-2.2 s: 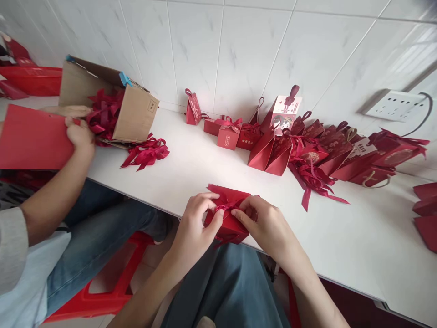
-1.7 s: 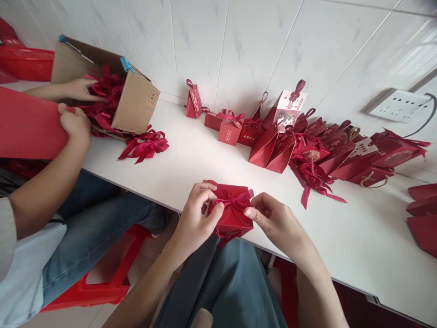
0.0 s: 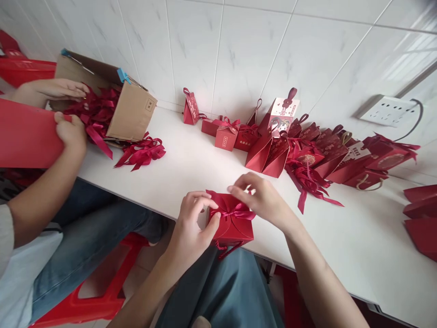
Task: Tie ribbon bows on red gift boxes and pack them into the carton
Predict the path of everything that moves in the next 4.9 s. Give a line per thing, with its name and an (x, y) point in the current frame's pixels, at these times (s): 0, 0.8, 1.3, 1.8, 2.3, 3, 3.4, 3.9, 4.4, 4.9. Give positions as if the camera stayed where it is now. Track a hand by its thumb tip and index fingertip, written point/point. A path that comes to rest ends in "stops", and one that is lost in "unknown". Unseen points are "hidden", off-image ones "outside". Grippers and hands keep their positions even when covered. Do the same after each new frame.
left hand: (215, 212)/(218, 211) (217, 213)/(231, 213) (217, 212)/(229, 201) (214, 208)/(214, 183) (209, 208)/(197, 222) (206, 204)/(198, 218) (209, 203)/(199, 217) (212, 203)/(200, 217) (207, 199)/(201, 212) (216, 187)/(217, 188)
right hand: (232, 187)/(239, 195) (214, 182)/(219, 187) (240, 217)/(259, 231) (239, 210)/(250, 223) (239, 208)/(250, 223) (244, 206)/(254, 217) (245, 203)/(253, 217) (245, 204)/(252, 217) (250, 200)/(252, 214) (245, 179)/(243, 189)

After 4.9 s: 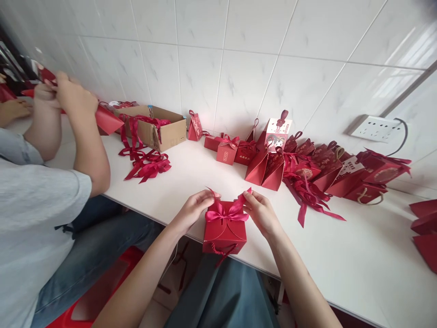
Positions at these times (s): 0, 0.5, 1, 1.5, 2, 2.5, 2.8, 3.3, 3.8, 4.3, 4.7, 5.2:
square red gift box with ribbon bow: (225, 228) (221, 228) (223, 227) (232, 218) (237, 214) (239, 214) (240, 214) (237, 213) (237, 214) (239, 216) (240, 218) (241, 219)
left hand: (217, 197)/(218, 199) (214, 194)/(213, 201) (209, 195)/(204, 203) (213, 217)/(209, 226) (212, 215)/(206, 227) (238, 258)/(241, 266) (219, 195)/(220, 200) (219, 188)/(218, 199) (202, 198)/(200, 206) (235, 208)/(226, 213) (230, 199)/(225, 197) (231, 202)/(221, 215)
right hand: (243, 190)/(242, 200) (232, 192)/(234, 201) (237, 234)/(244, 210) (262, 218)/(266, 205) (263, 227)/(265, 216) (250, 232)/(247, 221) (254, 237)/(246, 232) (278, 247)/(270, 252) (255, 204)/(254, 208) (256, 202)/(260, 212) (255, 205)/(257, 205) (257, 201)/(265, 220)

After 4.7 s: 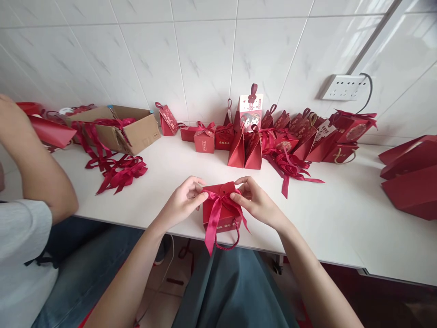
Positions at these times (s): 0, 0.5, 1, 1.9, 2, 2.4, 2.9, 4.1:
square red gift box with ribbon bow: (221, 208) (222, 209) (224, 210) (253, 223) (257, 224) (274, 231) (298, 237) (292, 244)
left hand: (207, 192)/(203, 191) (209, 194)/(201, 209) (209, 195)/(204, 209) (258, 249)/(273, 257) (264, 254)/(280, 263) (285, 267)/(297, 275) (310, 273)/(332, 286) (319, 288)/(334, 300)
right hand: (233, 192)/(237, 191) (235, 187)/(247, 203) (244, 210)/(242, 194) (248, 240)/(293, 189) (251, 241)/(297, 191) (265, 247)/(320, 197) (281, 253)/(346, 201) (278, 257)/(344, 206)

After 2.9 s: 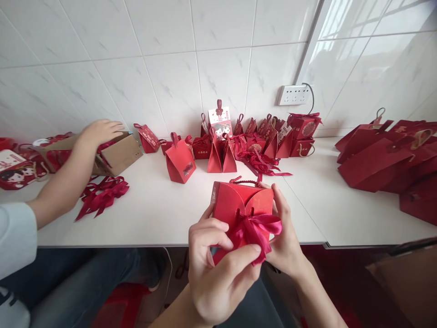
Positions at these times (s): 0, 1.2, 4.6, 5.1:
square red gift box with ribbon bow: (242, 219) (234, 224) hidden hidden
left hand: (247, 243)/(258, 248) (245, 250)/(251, 255) unknown

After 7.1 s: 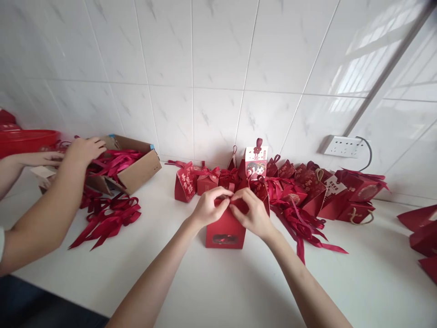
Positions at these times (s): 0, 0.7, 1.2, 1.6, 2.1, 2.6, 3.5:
red gift box with window: (226, 225) (224, 226) (224, 227) (224, 227) (224, 228) (231, 216) (252, 193)
left hand: (227, 200)/(233, 198) (224, 209)/(233, 197) (225, 207)/(233, 196) (225, 205)/(232, 196) (224, 204)/(232, 195) (223, 207)/(221, 198) (237, 222)/(215, 187)
right hand: (233, 205)/(230, 203) (234, 208)/(230, 211) (233, 209)/(234, 200) (233, 206)/(232, 204) (232, 203)/(231, 209) (245, 197)/(242, 200) (288, 178)/(287, 182)

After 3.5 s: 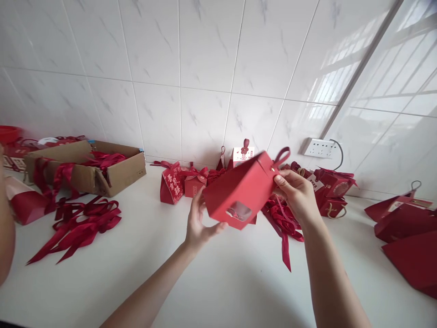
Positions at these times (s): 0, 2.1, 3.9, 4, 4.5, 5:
red gift box with window: (240, 191) (244, 196) hidden outside hidden hidden
left hand: (226, 221)/(203, 186) (224, 215)/(229, 199) unknown
right hand: (273, 175)/(273, 179) (284, 171)/(288, 191) unknown

